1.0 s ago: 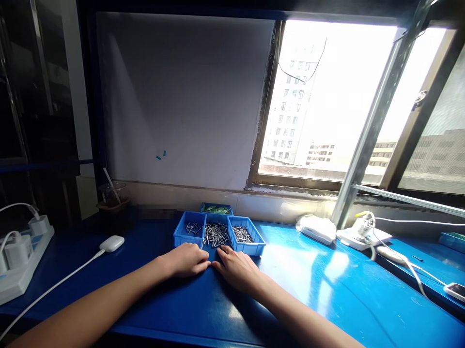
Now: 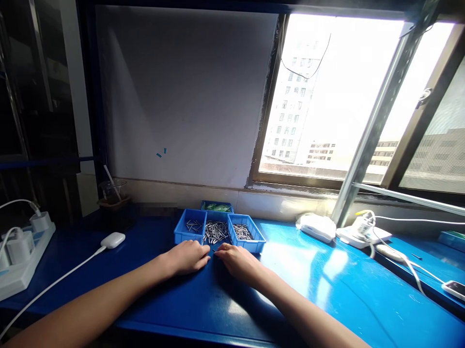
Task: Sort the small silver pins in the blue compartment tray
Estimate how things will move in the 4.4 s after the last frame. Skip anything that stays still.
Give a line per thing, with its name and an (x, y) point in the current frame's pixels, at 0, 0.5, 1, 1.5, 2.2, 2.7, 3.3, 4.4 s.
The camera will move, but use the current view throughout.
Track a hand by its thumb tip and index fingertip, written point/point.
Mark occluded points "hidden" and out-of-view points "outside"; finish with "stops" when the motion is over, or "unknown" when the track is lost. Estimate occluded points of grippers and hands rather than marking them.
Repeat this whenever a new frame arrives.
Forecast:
small silver pin: hidden (213, 259) (205, 253) (212, 257) (217, 258) (216, 260) (220, 261) (216, 258)
left hand: (208, 259)/(204, 260) (209, 261)/(207, 264) (201, 254)/(197, 257) (206, 260)/(205, 263) (213, 259)/(209, 261) (212, 264)/(209, 264) (214, 266)/(217, 263) (212, 261)/(213, 261)
right hand: (227, 258)/(215, 260) (220, 256)/(214, 257) (237, 243)/(237, 250) (234, 242)/(233, 244) (223, 255)/(224, 265) (221, 259)/(223, 267) (228, 262)/(226, 268) (220, 259)/(220, 265)

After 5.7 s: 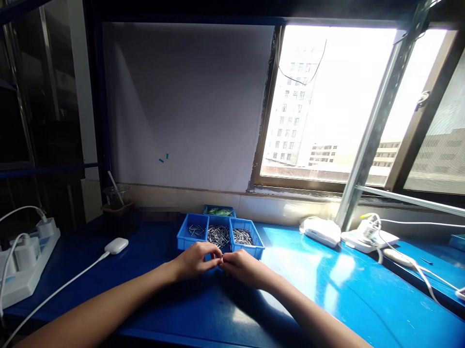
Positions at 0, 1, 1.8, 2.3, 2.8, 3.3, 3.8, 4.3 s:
left hand: (219, 261)/(221, 261) (217, 266)/(205, 272) (216, 257)/(213, 260) (217, 252)/(209, 256) (217, 256)/(207, 262) (217, 258)/(207, 266) (216, 261)/(207, 268) (218, 259)/(217, 260)
right hand: (221, 263)/(224, 274) (225, 255)/(226, 265) (224, 263)/(227, 271) (225, 258)/(224, 267) (225, 254)/(222, 264) (225, 254)/(222, 264) (225, 257)/(225, 267) (225, 261)/(228, 272)

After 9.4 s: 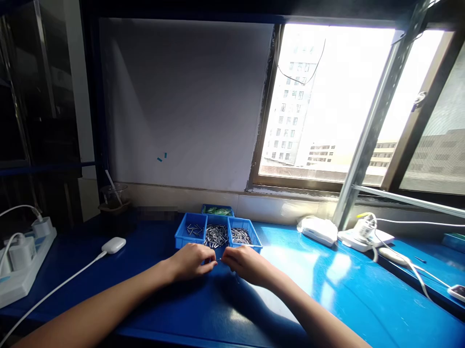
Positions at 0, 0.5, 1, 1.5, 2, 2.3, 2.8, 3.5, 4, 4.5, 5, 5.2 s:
left hand: (215, 263)/(213, 266) (214, 257)/(207, 265) (217, 264)/(205, 271) (214, 268)/(201, 274) (216, 264)/(203, 272) (218, 261)/(206, 274) (220, 262)/(218, 264) (216, 265)/(217, 266) (222, 260)/(222, 259) (215, 258)/(217, 259) stops

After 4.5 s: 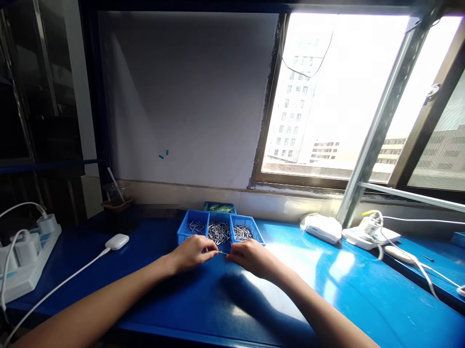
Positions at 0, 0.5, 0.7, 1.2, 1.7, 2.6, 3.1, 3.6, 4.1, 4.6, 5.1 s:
left hand: (217, 253)/(219, 255) (218, 258)/(214, 258) (221, 256)/(217, 258) (219, 255)/(220, 256) (217, 251)/(215, 253) (215, 254)/(207, 257) (208, 261)/(200, 263) (207, 261)/(201, 264) (212, 264)/(214, 259) (213, 258)/(214, 258) (216, 258)/(210, 261)
right hand: (227, 256)/(233, 263) (229, 259)/(229, 266) (225, 262)/(227, 272) (226, 262)/(227, 270) (228, 252)/(229, 260) (232, 256)/(226, 260) (231, 255)/(219, 249) unknown

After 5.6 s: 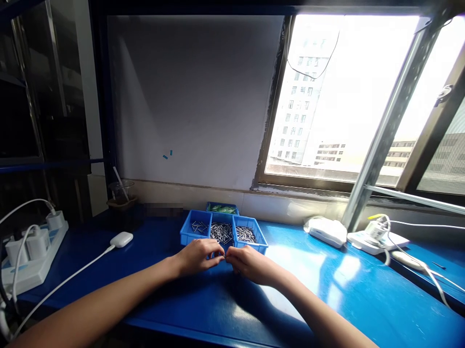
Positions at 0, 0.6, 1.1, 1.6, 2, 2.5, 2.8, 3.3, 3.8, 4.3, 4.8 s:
small silver pin: (225, 257) (223, 259) (224, 255) (225, 256) (224, 256) (224, 245) (221, 246) (220, 251) (222, 257) stops
left hand: (221, 260)/(223, 259) (220, 263)/(220, 262) (221, 259)/(227, 254) (215, 258)/(217, 260) (215, 257)/(216, 259) (221, 249)/(219, 255) (222, 251)/(220, 256) (219, 255)/(217, 262) (217, 261)/(212, 268) (220, 258)/(222, 259) (222, 260)/(223, 259)
right hand: (228, 258)/(228, 269) (228, 258)/(226, 263) (232, 258)/(232, 265) (234, 259)/(234, 266) (234, 259)/(234, 265) (234, 247)/(231, 255) (230, 251)/(228, 259) (230, 254)/(229, 259) (228, 257)/(230, 262) (227, 257)/(229, 265) (227, 258)/(225, 260)

